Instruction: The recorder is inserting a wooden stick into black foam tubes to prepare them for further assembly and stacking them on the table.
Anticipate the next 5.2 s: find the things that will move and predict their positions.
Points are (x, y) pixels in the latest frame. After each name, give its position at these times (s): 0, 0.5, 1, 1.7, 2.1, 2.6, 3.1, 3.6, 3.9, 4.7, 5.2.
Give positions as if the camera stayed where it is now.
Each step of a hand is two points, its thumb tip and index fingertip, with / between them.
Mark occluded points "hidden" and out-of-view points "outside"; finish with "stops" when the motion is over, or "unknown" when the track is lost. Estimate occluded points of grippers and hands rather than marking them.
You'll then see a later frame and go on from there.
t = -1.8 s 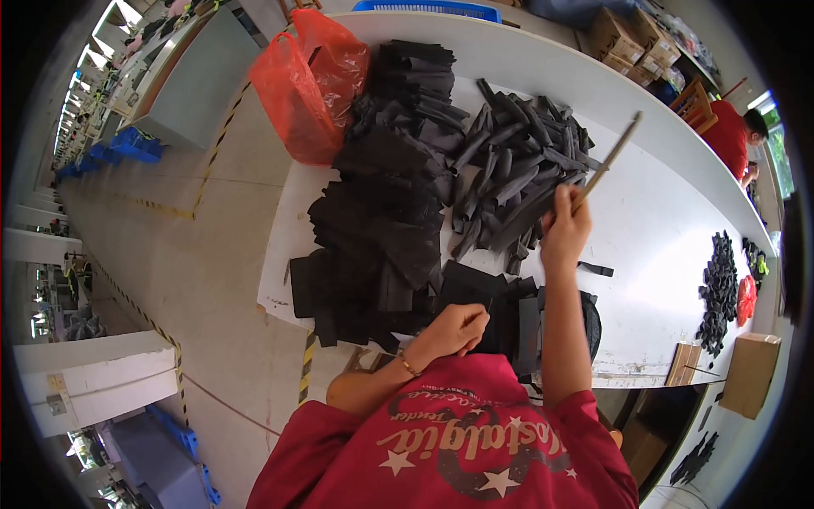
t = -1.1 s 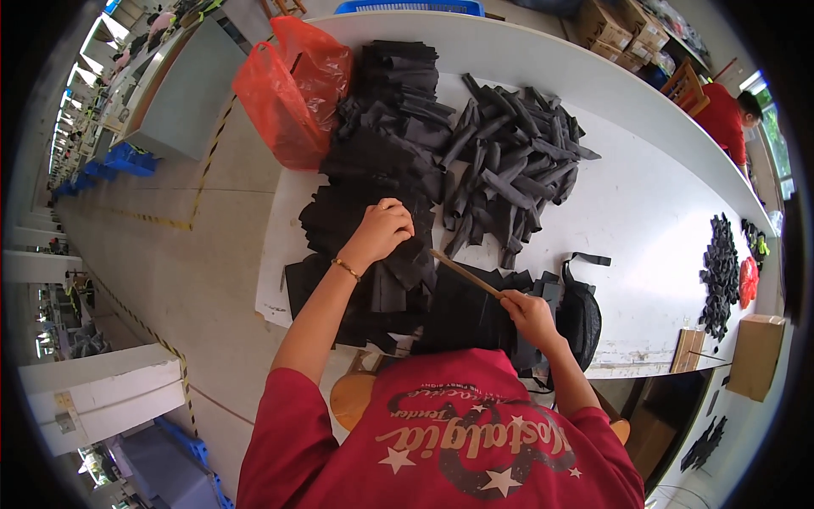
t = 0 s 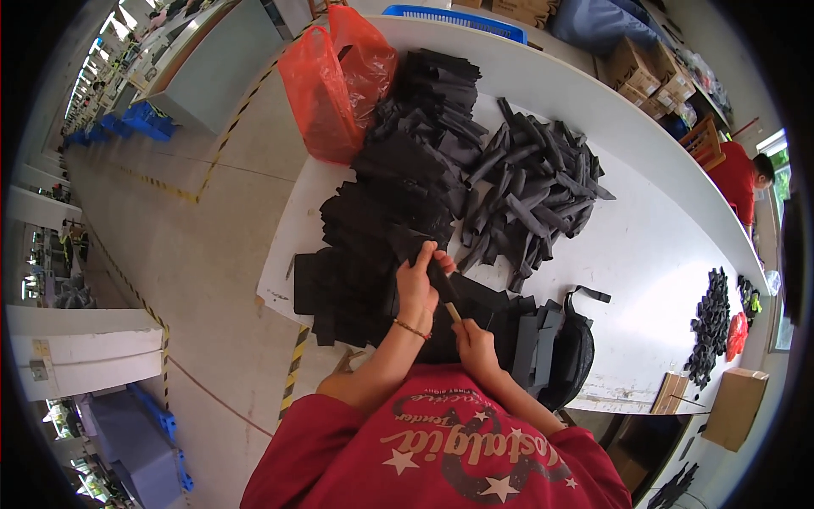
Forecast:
wooden stick: (448, 303) (494, 343) (499, 262) (649, 189) (522, 199) (585, 176) (561, 209) (531, 221) (482, 311) (452, 268) (465, 326)
black foam tube: (439, 279) (455, 288) (468, 283) (572, 212) (506, 266) (523, 254) (510, 282) hidden hidden hidden hidden
left hand: (429, 242)/(435, 245) (440, 237)/(449, 242) (453, 233)/(458, 234) (470, 314)/(463, 333) (511, 260)/(508, 270) (484, 259)/(479, 251) (505, 271)/(507, 298) (426, 277)/(434, 273) (426, 267)/(427, 266) (451, 259)/(460, 258) (444, 241)/(450, 251)
right hand: (459, 326)/(461, 326) (513, 376)/(522, 379) (484, 289)/(486, 284) (601, 211)/(593, 214) (509, 253)/(508, 252) (552, 225)/(546, 235) (519, 247)/(513, 259) (542, 261)/(532, 261) (505, 344)/(503, 334) (473, 308)/(470, 295) (480, 357)/(475, 359)

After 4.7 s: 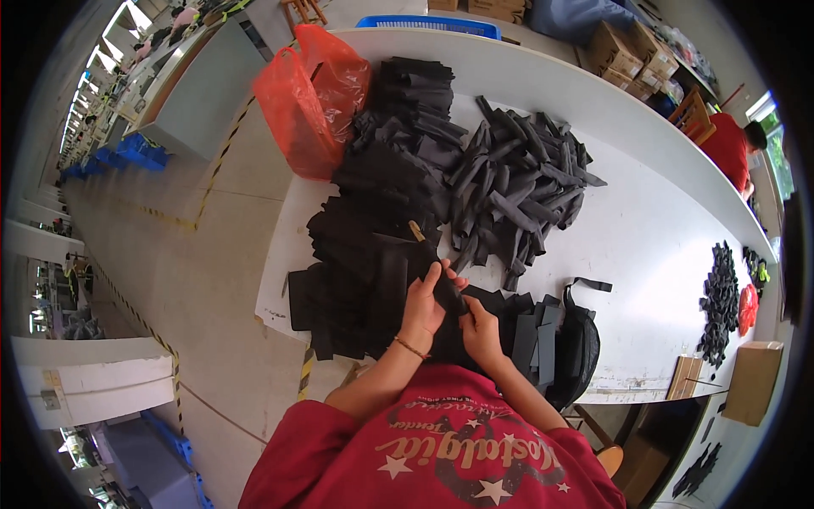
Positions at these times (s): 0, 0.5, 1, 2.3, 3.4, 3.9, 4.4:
wooden stick: (440, 271) (459, 329) (474, 333) (610, 195) (476, 289) (426, 287) (451, 304)
black foam tube: (441, 280) (438, 284) (450, 290) (529, 239) hidden hidden hidden
left hand: (436, 262)/(446, 260) (428, 244)/(435, 254) (444, 259)/(458, 273) (486, 348)/(479, 363) (417, 287)/(411, 280) (408, 275)/(423, 268) (421, 262)/(424, 260)
right hand: (464, 310)/(461, 297) (477, 359)/(473, 361) (490, 362)/(487, 363) (562, 205)/(553, 206) (543, 293)/(527, 284) (456, 325)/(447, 310) (465, 333)/(465, 326)

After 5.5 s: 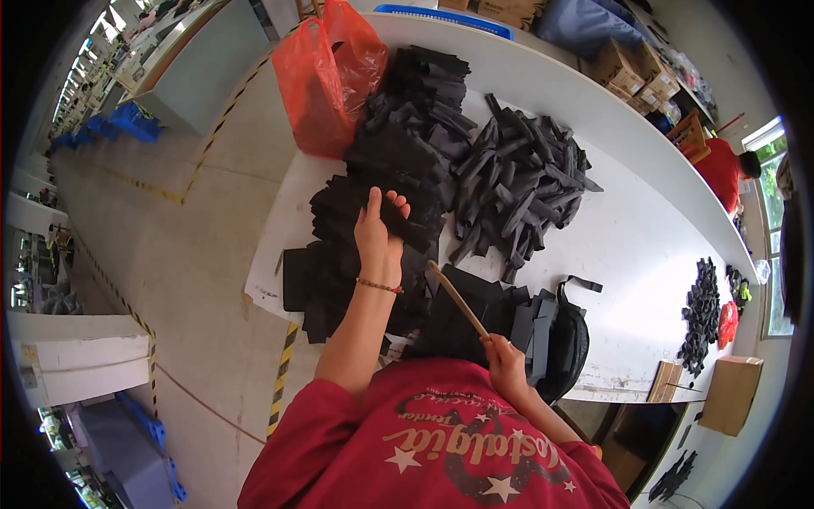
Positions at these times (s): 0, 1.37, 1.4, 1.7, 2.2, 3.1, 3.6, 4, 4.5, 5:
wooden stick: (462, 304) (456, 263) (456, 267) (457, 307) (464, 316) (533, 228) (573, 173) (474, 253) (475, 264) (432, 261)
black foam tube: (403, 225) (455, 265) (455, 266) (441, 267) (440, 261) (486, 285) hidden hidden hidden hidden
black foam tube: hidden hidden hidden hidden hidden hidden hidden (409, 245) (425, 255) (440, 271)
left hand: (375, 188)/(380, 192) (446, 233)/(447, 238) (445, 232)/(445, 237) (433, 220)/(433, 230) (453, 242)/(455, 251) (473, 247)/(471, 223) (428, 249)/(420, 243) (406, 246)/(398, 243) (421, 250)/(418, 247) (428, 247)/(435, 247)
right hand: (487, 344)/(487, 339) (467, 310)/(467, 307) (466, 314)/(467, 310) (468, 337)/(469, 335) (479, 345)/(479, 346) (497, 290)/(501, 299) (557, 205)/(557, 203) (517, 274)/(515, 267) (522, 279)/(518, 272) (460, 298)/(459, 284)

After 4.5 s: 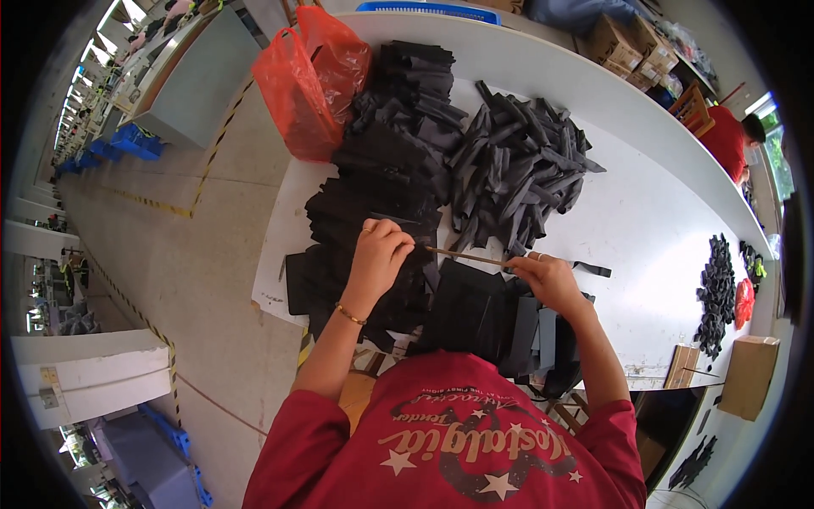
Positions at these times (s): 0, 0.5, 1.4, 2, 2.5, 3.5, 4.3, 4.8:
wooden stick: (471, 257) (426, 257) (471, 306) (473, 337) (548, 217) (475, 242) (480, 269) (483, 264)
black foam tube: (417, 252) (434, 267) (439, 262) (430, 276) (482, 268) hidden hidden hidden
black foam tube: hidden hidden hidden hidden hidden (405, 241) (433, 263) (426, 263)
left hand: (412, 247)/(409, 244) (418, 244)/(427, 243) (400, 218)/(424, 219) (391, 221)/(404, 235) (427, 219)/(444, 230) (400, 240)/(395, 243) (434, 254)/(435, 249) (424, 258)/(425, 252)
right hand: (520, 270)/(516, 263) (457, 293)/(455, 279) (492, 342)/(487, 334) (506, 384)/(507, 378) (499, 270)/(501, 271) (519, 262)/(516, 255) (520, 282)/(516, 273) (529, 295)/(526, 282)

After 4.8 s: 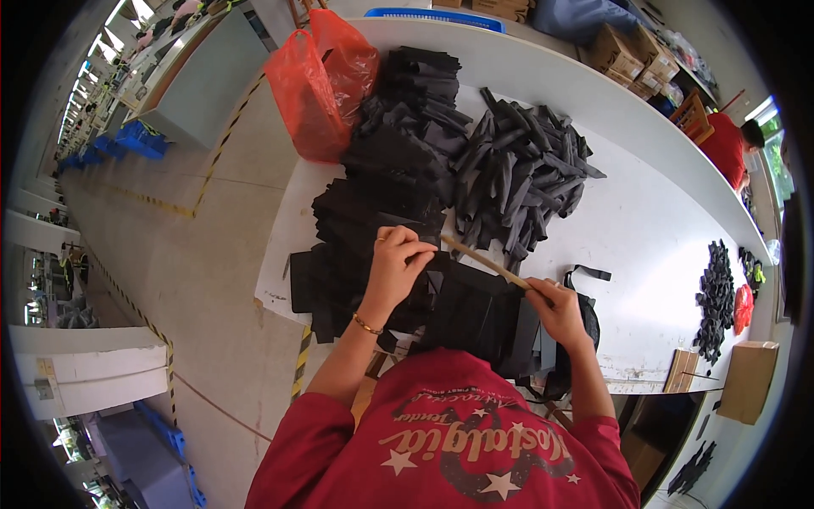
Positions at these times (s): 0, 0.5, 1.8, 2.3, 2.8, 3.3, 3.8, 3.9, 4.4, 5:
wooden stick: (487, 263) (483, 271) (530, 267) (506, 224) (552, 154) (456, 265) (452, 268) (451, 270) (422, 252) (452, 295)
black foam tube: (431, 261) (478, 271) (469, 286) (499, 289) hidden hidden hidden hidden hidden hidden
black foam tube: hidden hidden hidden hidden hidden (394, 230) (401, 244) (416, 253) (430, 268) (374, 223)
left hand: (430, 256)/(431, 250) (479, 282)/(482, 278) (430, 230)/(441, 235) (498, 286)/(499, 301) (405, 258)/(410, 255) (386, 233)/(386, 231) (406, 237)/(405, 237) (423, 246)/(421, 245) (423, 249)/(430, 248) (346, 193)/(356, 195)
right hand: (532, 294)/(529, 281) (504, 293)/(501, 278) (482, 299)/(488, 289) (507, 257)/(509, 259) (552, 186)/(560, 183) (497, 294)/(495, 282) (495, 294)/(493, 283) (486, 290)/(485, 277) (457, 298)/(454, 282) (483, 332)/(484, 327)

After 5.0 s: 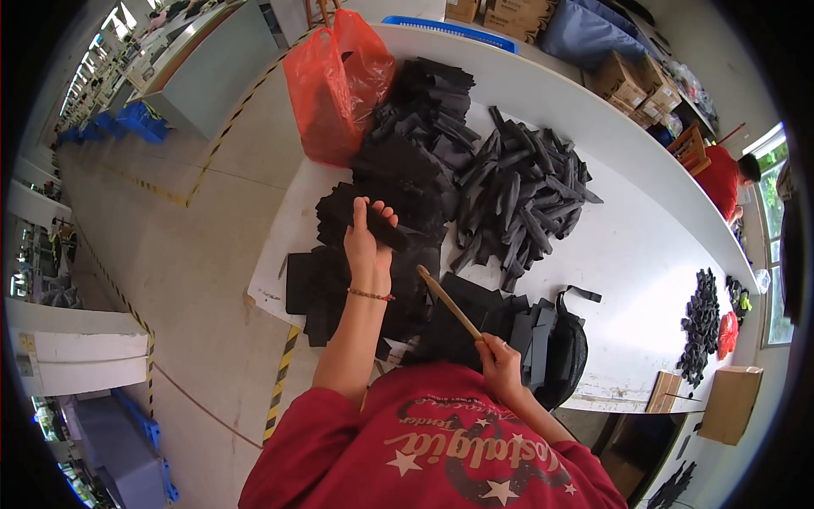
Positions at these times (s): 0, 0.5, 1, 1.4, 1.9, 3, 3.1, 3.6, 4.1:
wooden stick: (453, 307) (455, 291) (443, 262) (449, 315) (509, 239) (456, 227) (440, 243) (429, 247) (413, 247)
black foam tube: (383, 229) (408, 241) (446, 271) (422, 266) (470, 282) hidden hidden hidden hidden
black foam tube: hidden hidden hidden hidden hidden (366, 210) (366, 210) (385, 225) (422, 263)
left hand: (358, 197)/(368, 199) (386, 207)/(394, 212) (438, 241)/(442, 250) (414, 224)/(418, 235) (433, 220)/(442, 231) (357, 217)/(357, 216) (361, 214)/(360, 212) (384, 218)/(384, 217) (417, 246)/(425, 243)
right hand: (481, 344)/(482, 339) (484, 330)/(486, 323) (457, 308)/(460, 306) (470, 352)/(471, 350) (487, 288)/(490, 285) (490, 259)/(489, 250) (481, 268)/(480, 258) (474, 271)/(472, 263) (441, 294)/(440, 276)

